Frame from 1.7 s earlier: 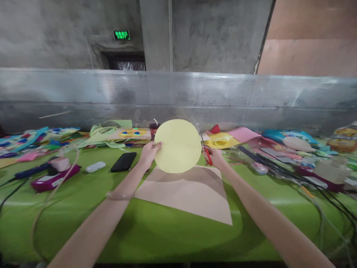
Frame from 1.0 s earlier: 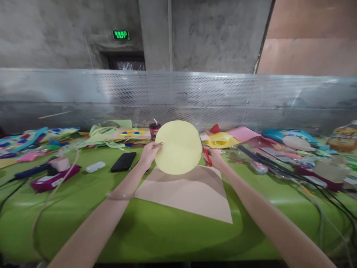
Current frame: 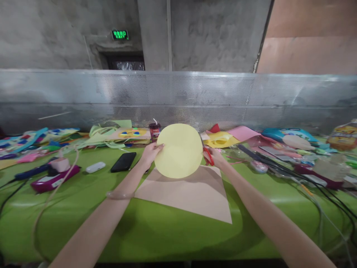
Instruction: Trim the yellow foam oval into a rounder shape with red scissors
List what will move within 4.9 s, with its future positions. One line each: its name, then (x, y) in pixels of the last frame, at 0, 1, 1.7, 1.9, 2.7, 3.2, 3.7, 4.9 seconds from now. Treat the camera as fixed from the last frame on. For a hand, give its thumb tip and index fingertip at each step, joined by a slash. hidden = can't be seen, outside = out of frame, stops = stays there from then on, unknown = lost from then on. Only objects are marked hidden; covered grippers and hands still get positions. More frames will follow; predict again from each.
yellow foam oval: (179, 151) (179, 151) (179, 151) (179, 151) (179, 151) (179, 153) (179, 154) (184, 168)
left hand: (165, 145)/(165, 146) (165, 145)/(164, 146) (165, 145)/(165, 146) (165, 145)/(165, 146) (165, 145)/(165, 146) (166, 145)/(166, 147) (165, 145)/(166, 146) (174, 156)/(176, 153)

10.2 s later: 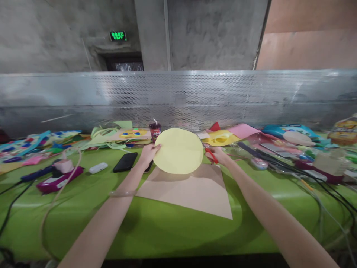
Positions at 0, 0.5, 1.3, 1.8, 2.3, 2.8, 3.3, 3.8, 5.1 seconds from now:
yellow foam oval: (178, 151) (178, 151) (178, 152) (178, 154) (179, 158) stops

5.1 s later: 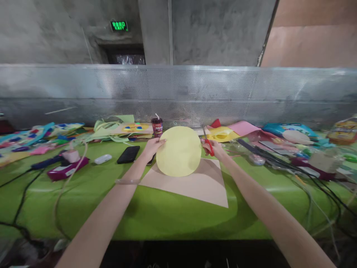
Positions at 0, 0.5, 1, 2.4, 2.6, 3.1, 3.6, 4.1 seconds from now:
right hand: (203, 145)/(205, 148) (204, 151)/(206, 154) stops

